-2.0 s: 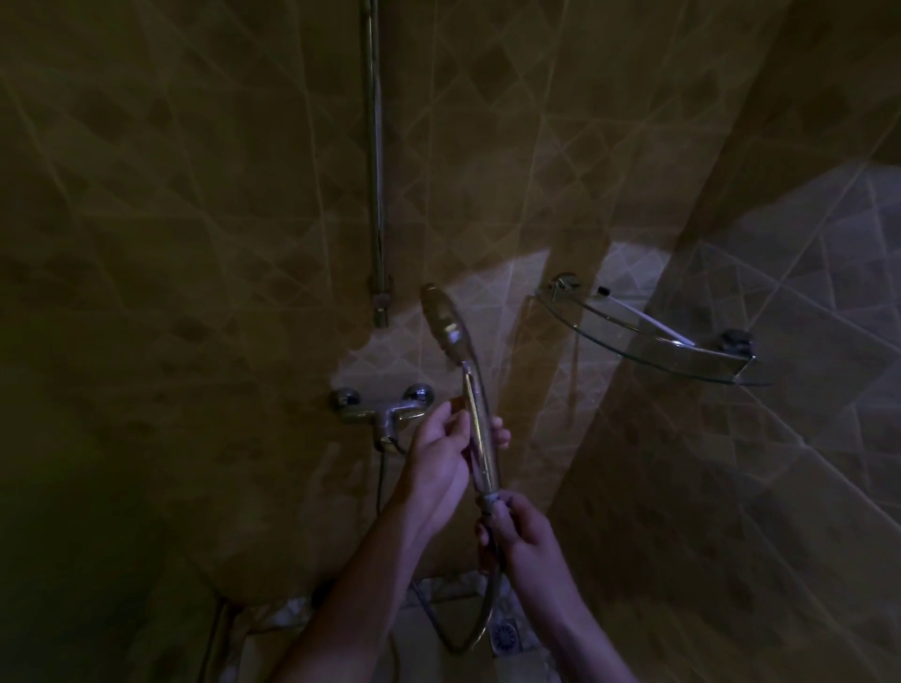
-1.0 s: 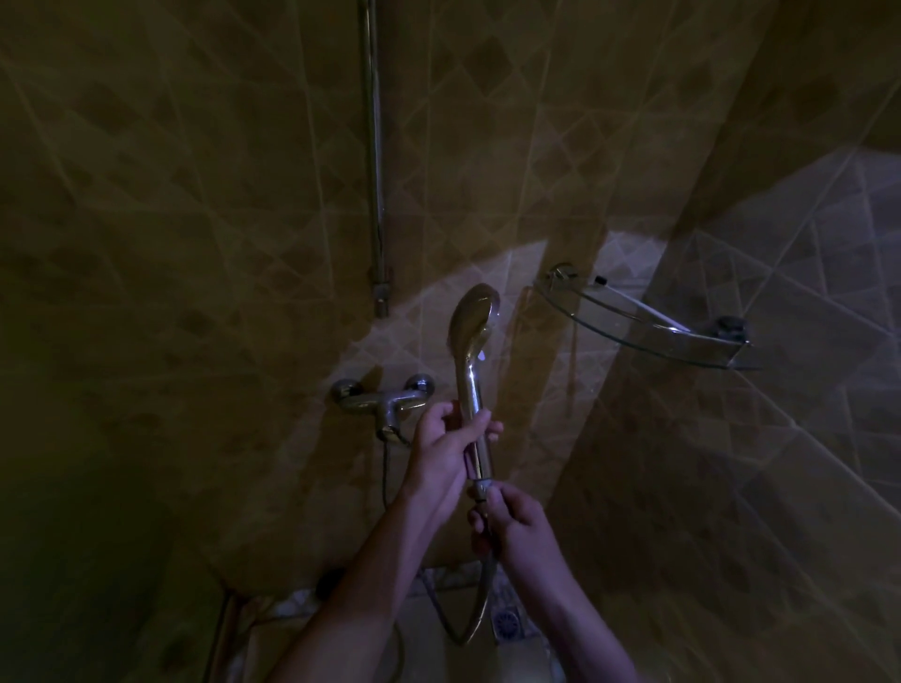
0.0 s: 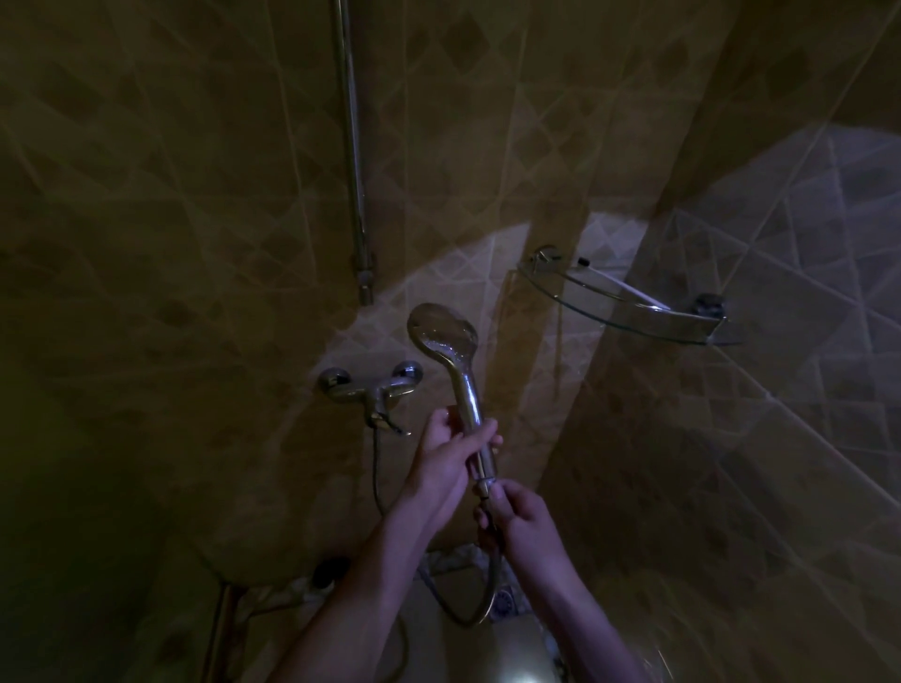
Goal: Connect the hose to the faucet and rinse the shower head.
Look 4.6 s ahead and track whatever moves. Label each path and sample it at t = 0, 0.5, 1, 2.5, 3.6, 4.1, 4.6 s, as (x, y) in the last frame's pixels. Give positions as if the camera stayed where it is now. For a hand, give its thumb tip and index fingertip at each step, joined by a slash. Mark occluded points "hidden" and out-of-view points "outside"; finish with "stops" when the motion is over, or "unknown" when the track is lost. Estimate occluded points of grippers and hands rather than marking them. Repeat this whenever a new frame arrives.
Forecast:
chrome handheld shower head: (460, 372) (464, 367) (460, 371) (444, 370) (442, 377) stops
flexible metal shower hose: (463, 624) (445, 634) (456, 639) (438, 617) (446, 607) (452, 612) (451, 630)
left hand: (498, 430)/(478, 416) (482, 427)/(481, 409) (480, 433)/(484, 427) (478, 406)/(466, 409) (465, 417)/(461, 412) (469, 414)/(470, 416) (491, 419)/(466, 418)
right hand: (487, 491)/(471, 499) (487, 489)/(472, 505) (486, 491)/(468, 503) (463, 486)/(450, 505) (471, 478)/(458, 495) (473, 484)/(459, 505) (461, 501)/(464, 518)

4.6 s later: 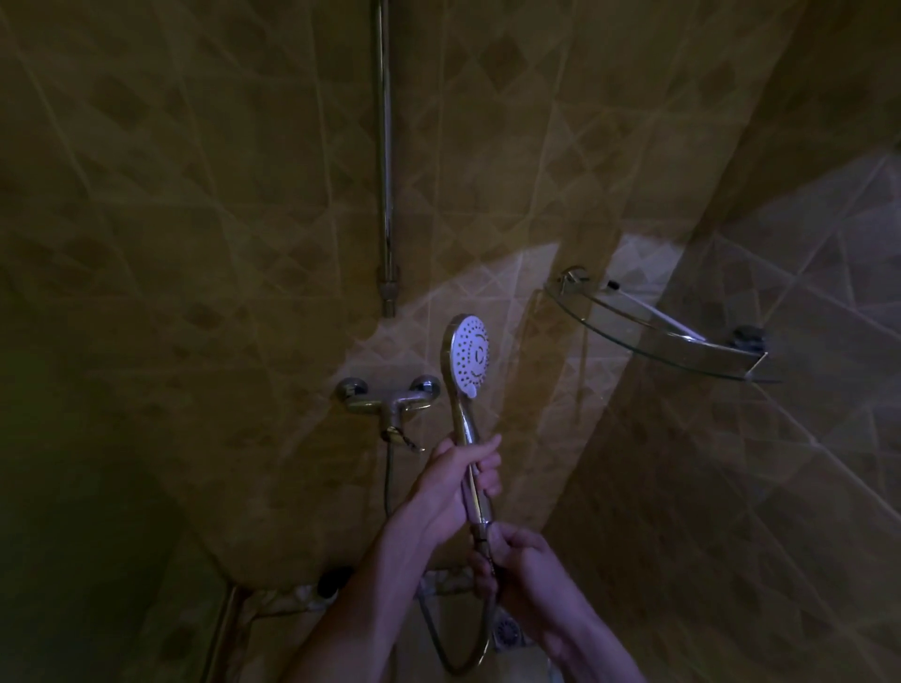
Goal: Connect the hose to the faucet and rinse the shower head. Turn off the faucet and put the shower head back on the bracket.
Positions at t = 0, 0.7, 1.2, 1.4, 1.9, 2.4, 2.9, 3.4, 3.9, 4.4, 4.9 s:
chrome handheld shower head: (462, 401) (436, 405) (439, 402) (447, 408) (487, 413) (537, 441) (519, 477) (535, 489) (550, 518) (562, 530) (559, 527)
flexible metal shower hose: (453, 670) (465, 651) (439, 658) (444, 662) (500, 652) (507, 659) (431, 583) (402, 611) (430, 609) (437, 614) (416, 608)
left hand: (508, 446)/(482, 442) (483, 452)/(464, 449) (483, 443)/(473, 439) (484, 461)/(468, 457) (510, 487)/(520, 486) (541, 514)/(550, 510) (383, 425)/(393, 432) (387, 415)/(405, 440) (390, 414)/(409, 441) (387, 410)/(401, 446) (385, 412)/(401, 452)
right hand: (473, 530)/(475, 549) (478, 526)/(462, 541) (481, 522)/(467, 535) (477, 531)/(464, 554) (515, 543)/(499, 549) (539, 468)/(508, 481) (509, 505)/(496, 507) (541, 491)/(512, 506) (554, 523)/(531, 540) (564, 534)/(546, 549) (562, 531)/(545, 543)

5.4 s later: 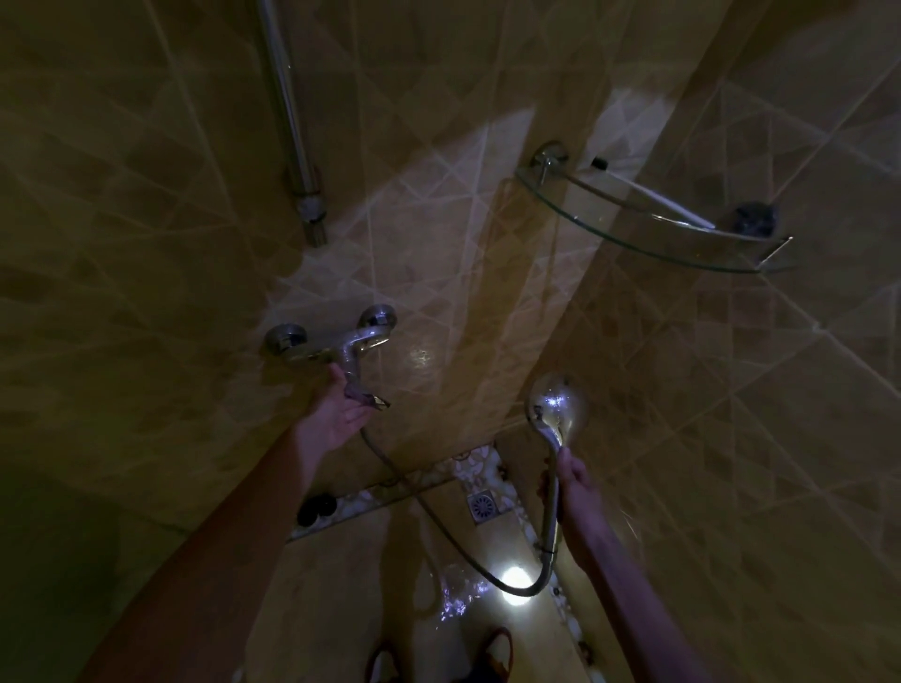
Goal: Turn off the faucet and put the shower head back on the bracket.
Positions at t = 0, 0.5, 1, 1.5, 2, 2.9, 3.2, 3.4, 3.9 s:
flexible metal shower hose: (452, 541) (434, 566) (449, 553) stops
left hand: (339, 360)/(363, 393) (355, 355)/(374, 380) (353, 357)/(373, 385) (352, 353)/(376, 390) (354, 350)/(368, 382) (351, 349)/(377, 392) (353, 347)/(375, 385) (355, 352)/(373, 391) (356, 355)/(369, 386)

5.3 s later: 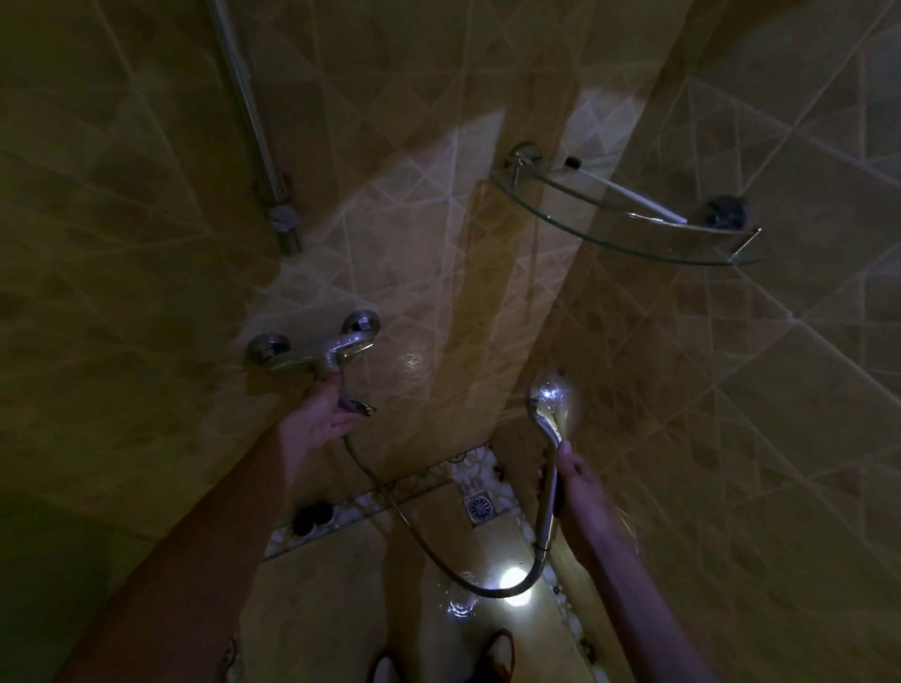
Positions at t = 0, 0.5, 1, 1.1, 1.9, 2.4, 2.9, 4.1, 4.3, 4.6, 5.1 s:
chrome handheld shower head: (555, 439) (553, 442) (558, 444) (558, 445) (558, 443) (558, 443) (558, 443) (546, 432) (544, 430) (543, 413) (556, 364)
flexible metal shower hose: (435, 558) (439, 559) (440, 559) (440, 561) (441, 557) (440, 559) (440, 557) (431, 546) (429, 543) (419, 545) (386, 559)
chrome faucet lever: (353, 404) (354, 405) (354, 405) (354, 405) (354, 406) (354, 405) (352, 405) (353, 392) (352, 392) (349, 393) (335, 399)
left hand: (337, 365)/(359, 402) (337, 363)/(358, 399) (339, 368)/(359, 400) (339, 369)/(357, 401) (338, 368)/(358, 404) (339, 366)/(361, 406) (340, 368)/(360, 402) (342, 373)/(361, 385) (341, 373)/(365, 383) (342, 372)/(360, 392) (270, 334)/(283, 343)
right hand: (560, 444)/(543, 463) (562, 443)/(543, 465) (565, 446)/(546, 467) (565, 447)/(547, 468) (565, 444)/(544, 461) (565, 446)/(546, 462) (565, 446)/(547, 464) (553, 432)/(533, 457) (550, 430)/(531, 451) (529, 431)/(527, 444) (537, 390)/(541, 387)

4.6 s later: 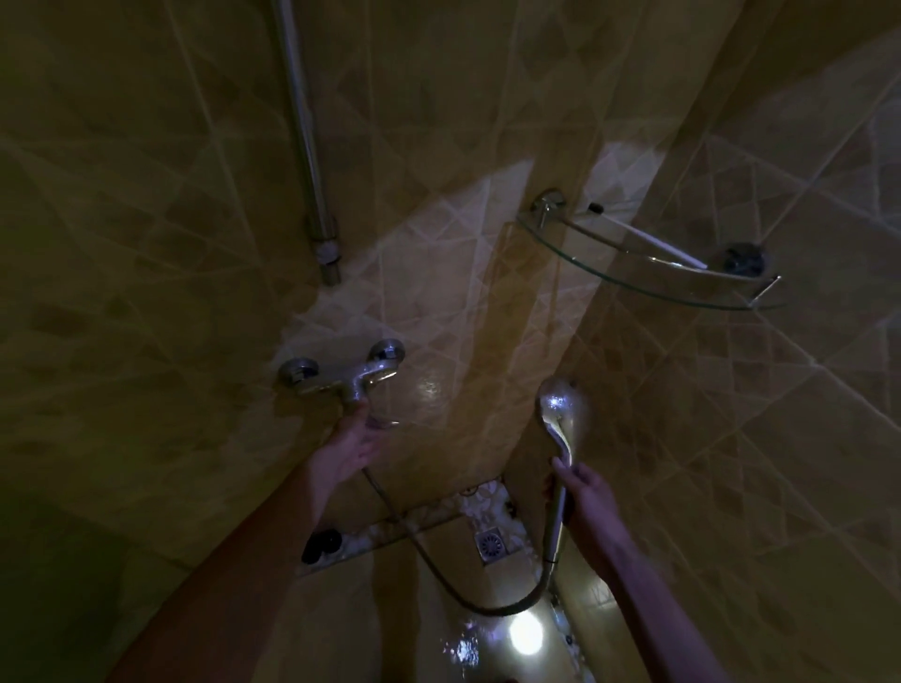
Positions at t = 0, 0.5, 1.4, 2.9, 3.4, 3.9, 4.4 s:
chrome handheld shower head: (565, 448) (579, 400) outside hidden hidden hidden hidden
flexible metal shower hose: (438, 576) (406, 588) (537, 202) outside outside outside outside
left hand: (368, 399)/(383, 419) (306, 360)/(319, 369) outside outside stops
right hand: (550, 465)/(548, 478) (560, 425)/(564, 422) outside unknown

